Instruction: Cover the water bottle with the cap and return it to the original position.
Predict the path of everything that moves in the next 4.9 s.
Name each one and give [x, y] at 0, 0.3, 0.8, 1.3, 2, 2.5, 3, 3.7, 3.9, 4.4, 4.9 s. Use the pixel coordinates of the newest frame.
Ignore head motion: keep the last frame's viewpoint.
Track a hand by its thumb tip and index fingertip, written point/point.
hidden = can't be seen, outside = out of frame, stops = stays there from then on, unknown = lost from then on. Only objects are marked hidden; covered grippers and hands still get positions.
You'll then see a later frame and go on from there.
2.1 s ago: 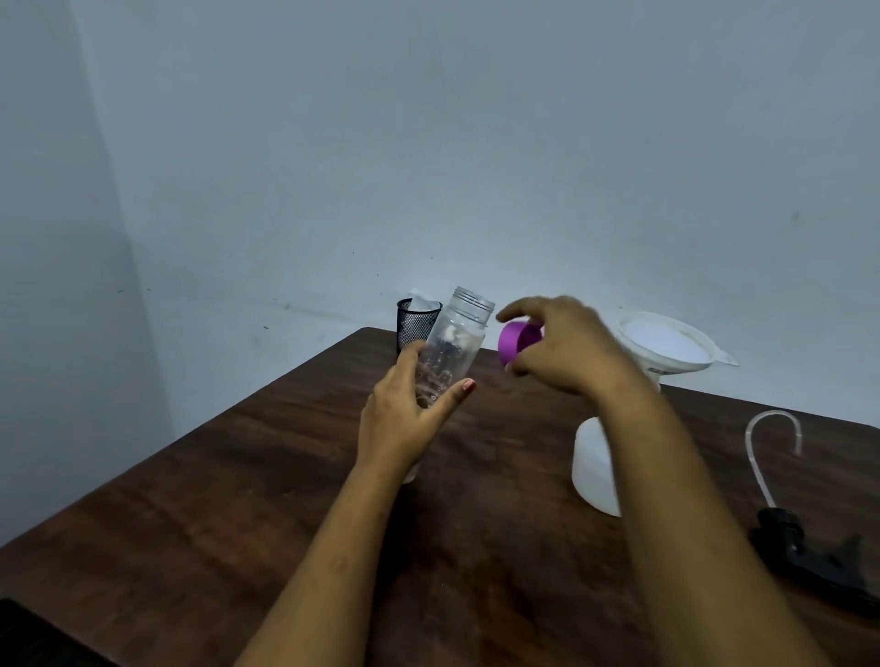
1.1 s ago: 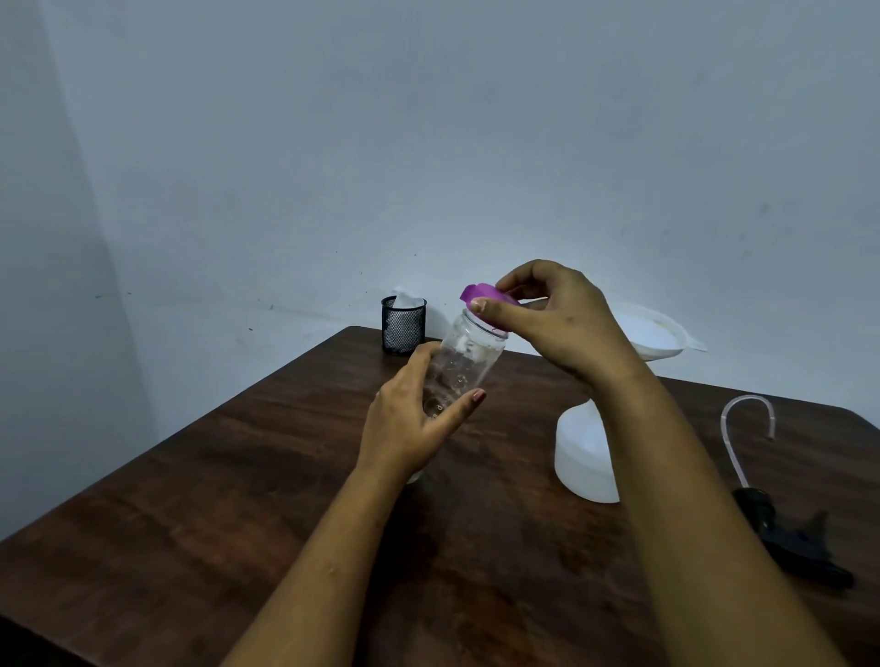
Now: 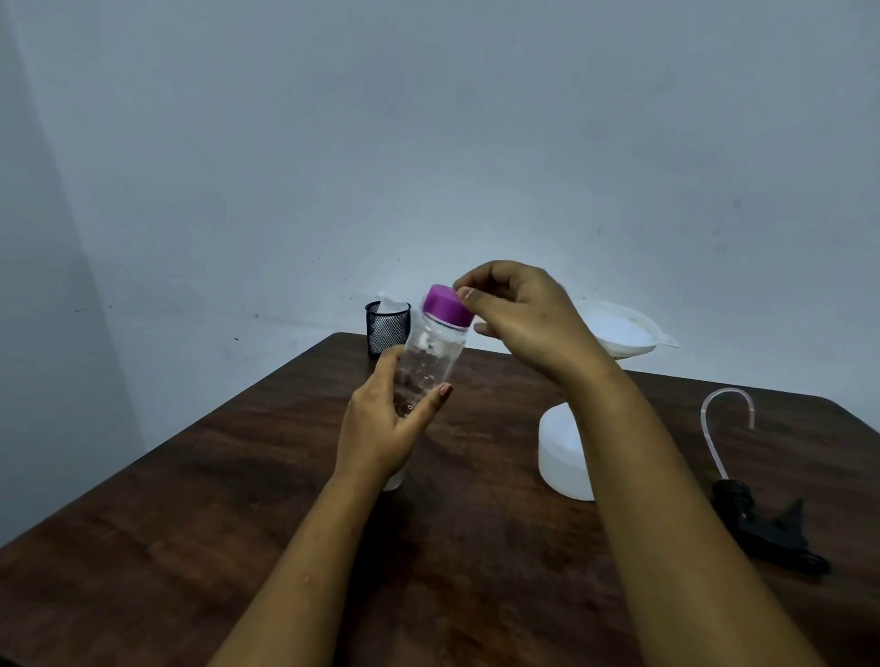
clear water bottle: [417, 386] [423, 391] [418, 394] [408, 388] [412, 391] [421, 391] [419, 387] [429, 329] [455, 322] [470, 314] [478, 316]
purple bottle cap: [448, 307] [466, 318] [474, 314] [451, 319] [456, 327] [470, 318] [469, 309] [435, 255] [456, 263] [475, 257] [480, 256]
left hand: [448, 382]/[419, 344] [457, 393]/[431, 356] [456, 397]/[429, 353] [442, 390]/[411, 348] [447, 394]/[419, 351] [455, 398]/[424, 350] [456, 386]/[409, 342] [441, 400]/[368, 327] [406, 398]/[364, 336] [398, 393]/[376, 344] [393, 386]/[374, 344]
right hand: [463, 285]/[451, 286] [487, 300]/[451, 281] [437, 301]/[453, 293] [465, 289]/[466, 251] [439, 286]/[466, 280] [436, 314]/[455, 303] [437, 302]/[459, 275] [418, 324]/[434, 329] [448, 323]/[465, 325] [466, 317]/[483, 315] [462, 346]/[504, 325]

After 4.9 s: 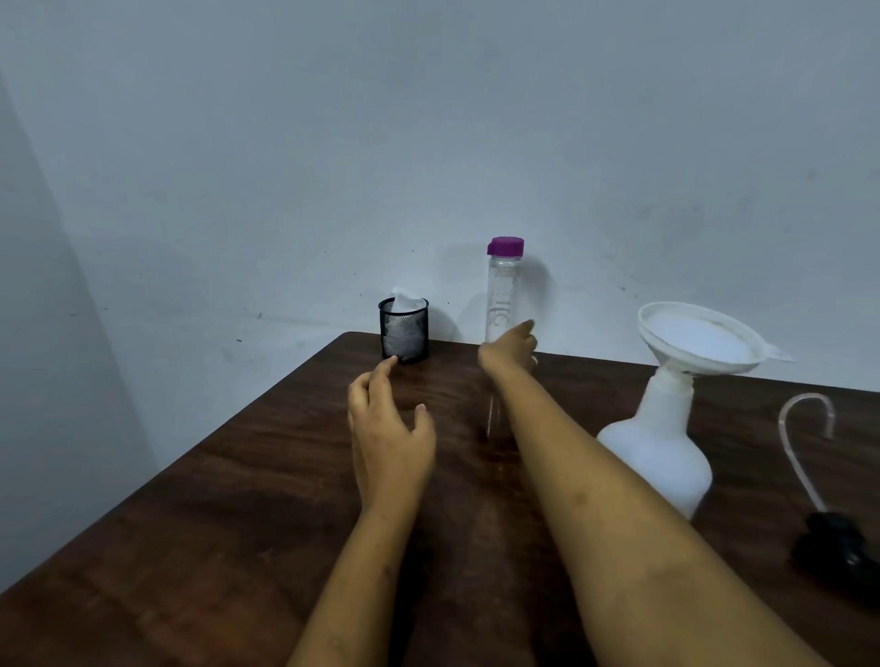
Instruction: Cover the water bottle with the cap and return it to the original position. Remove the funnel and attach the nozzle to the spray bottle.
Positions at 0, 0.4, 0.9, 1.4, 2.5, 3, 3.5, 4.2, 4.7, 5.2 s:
white plastic funnel: [700, 340] [700, 340] [709, 332] [697, 321] [712, 322] [625, 350] [592, 362] [686, 388] stops
white spray bottle: [659, 452] [659, 452] [681, 484] [652, 461] [593, 444] [557, 414] [556, 409] [628, 453] [679, 476] [681, 489]
black spray nozzle with tube: [842, 557] [842, 557] [842, 557] [842, 557] [842, 557] [842, 557] [842, 557] [842, 557] [843, 559] [834, 505]
left hand: [421, 405]/[396, 355] [509, 448]/[506, 401] [698, 454]/[633, 378] [664, 435]/[620, 394] [599, 423]/[558, 377] [564, 404]/[528, 362] [562, 403]/[529, 361] [634, 426]/[597, 385] [669, 443]/[616, 370] [745, 517]/[798, 475]
right hand: [490, 349]/[537, 324] [505, 286]/[484, 271] [668, 362]/[699, 290] [662, 343]/[694, 293] [670, 327]/[703, 341] [626, 334]/[624, 326] [595, 345]/[600, 333] [821, 409]/[752, 393] [796, 494]/[742, 477] [784, 431]/[733, 380]

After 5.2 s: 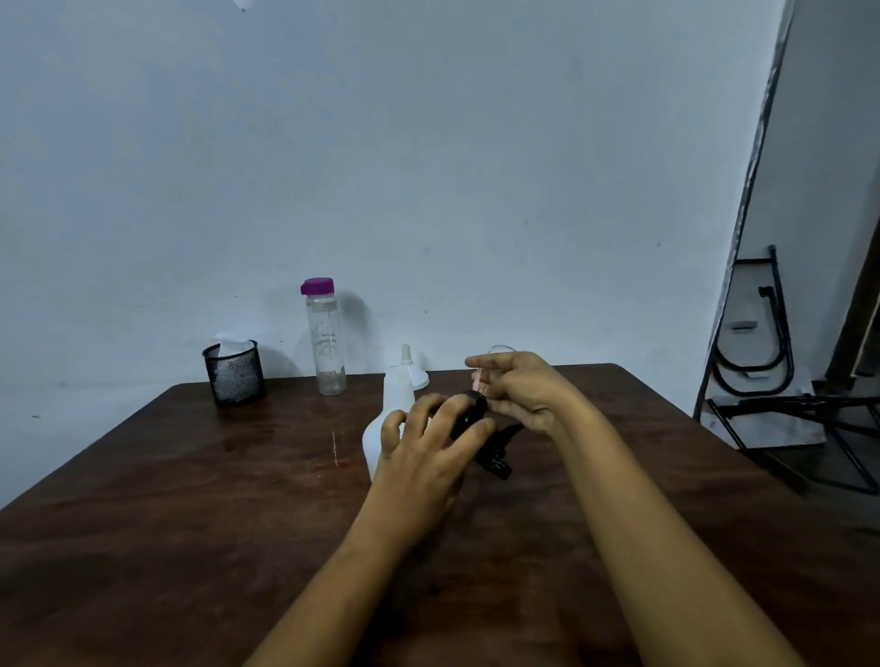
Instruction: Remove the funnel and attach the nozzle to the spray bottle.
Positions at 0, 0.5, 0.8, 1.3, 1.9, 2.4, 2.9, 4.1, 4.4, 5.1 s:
black spray nozzle with tube: [481, 433] [503, 236] [545, 172] [549, 142] [472, 183] [474, 206] [476, 245] [386, 311] [400, 338] [403, 340]
left hand: [457, 458]/[484, 422] [476, 236]/[500, 165] [402, 275]/[373, 218] [368, 357]/[370, 335] [412, 305]/[419, 308] [378, 298]/[386, 297] [389, 333]/[397, 333] [408, 406]/[393, 384] [408, 410]/[395, 387] [406, 414]/[395, 387]
right hand: [491, 397]/[464, 368] [474, 270]/[466, 250] [498, 193]/[489, 205] [475, 183]/[468, 207] [418, 224]/[416, 229] [424, 238]/[418, 243] [428, 267]/[423, 275] [378, 345]/[371, 345] [382, 377]/[387, 362] [371, 370]/[387, 352]

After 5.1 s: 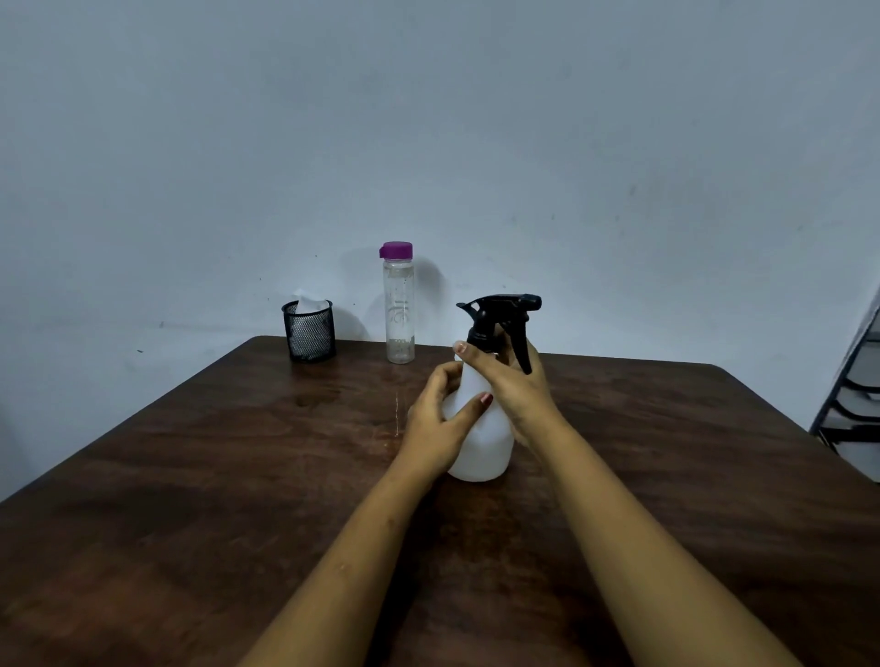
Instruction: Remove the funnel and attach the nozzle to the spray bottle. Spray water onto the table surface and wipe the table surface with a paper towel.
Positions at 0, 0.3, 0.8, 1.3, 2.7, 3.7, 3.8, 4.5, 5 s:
white spray bottle: [480, 425] [481, 425] [483, 428] [481, 427] [479, 432] [480, 432] [485, 435] [614, 488] [788, 616]
black spray nozzle with tube: [498, 314] [495, 309] [500, 317] [500, 316] [499, 320] [499, 324] [504, 325] [583, 312] [761, 339]
left hand: [484, 395]/[476, 364] [488, 395]/[463, 356] [490, 393]/[462, 337] [488, 394]/[468, 348] [483, 395]/[460, 342] [500, 416]/[469, 356] [506, 411]/[471, 356] [597, 415]/[561, 354] [749, 444]/[719, 403]
right hand: [453, 343]/[470, 325] [460, 348]/[461, 339] [457, 350]/[463, 334] [469, 348]/[465, 335] [455, 347]/[472, 332] [474, 336]/[485, 343] [476, 338]/[501, 349] [622, 365]/[559, 352] [772, 419]/[668, 384]

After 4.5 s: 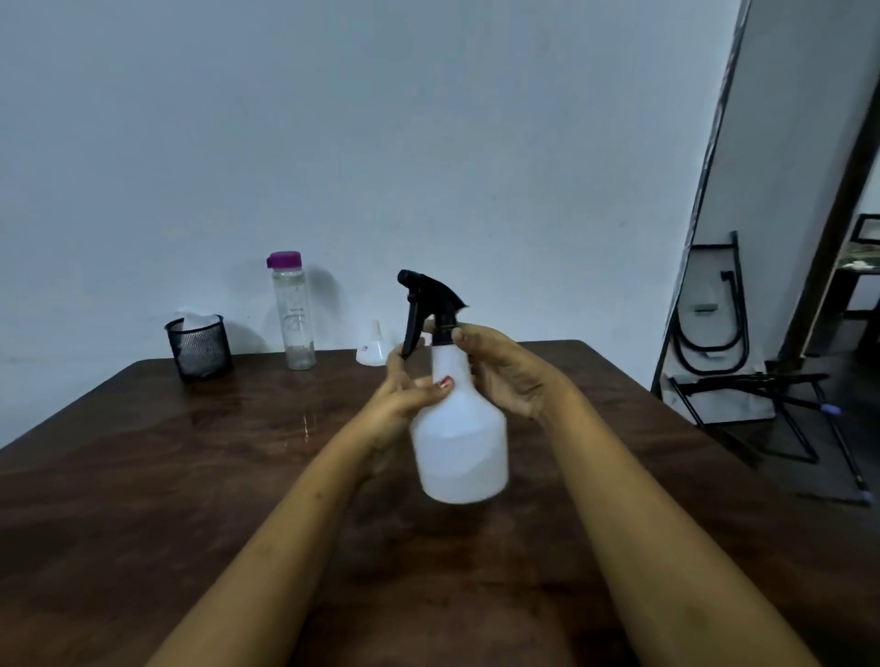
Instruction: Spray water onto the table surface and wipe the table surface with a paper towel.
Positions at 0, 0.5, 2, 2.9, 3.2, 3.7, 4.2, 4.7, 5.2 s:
white spray bottle: [458, 433] [539, 477] [859, 519] [834, 517] [834, 517] [838, 523] [849, 517] [542, 395] [437, 370]
black spray nozzle with tube: [432, 300] [538, 306] [721, 434] [710, 425] [718, 421] [719, 428] [745, 400] [540, 270] [431, 280]
left hand: [453, 382]/[427, 338] [542, 382]/[532, 359] [603, 444]/[596, 438] [629, 448]/[624, 440] [634, 448]/[629, 440] [605, 446]/[625, 447] [593, 450]/[629, 456] [578, 440]/[515, 358] [418, 403]/[388, 352]
right hand: [450, 335]/[416, 334] [527, 356]/[478, 344] [673, 400]/[685, 434] [661, 392]/[680, 427] [666, 389]/[685, 421] [669, 395]/[701, 432] [704, 360]/[714, 404] [526, 241]/[505, 262] [421, 336]/[437, 323]

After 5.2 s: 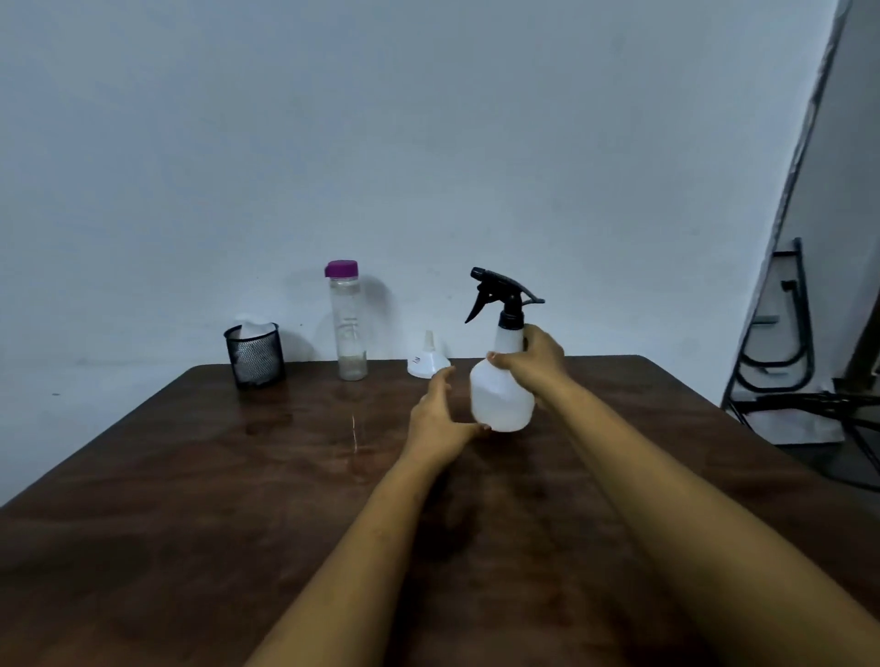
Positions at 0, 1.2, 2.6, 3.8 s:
white spray bottle: [503, 388] [489, 348] stops
white paper towel: [253, 331] [253, 331] [413, 328] [726, 494]
left hand: [488, 425]/[454, 368] [267, 377]/[259, 365] [420, 312]/[399, 301] [656, 455]/[647, 437]
right hand: [489, 352]/[504, 337] [339, 330]/[334, 313] [396, 261]/[395, 254] [685, 479]/[661, 448]

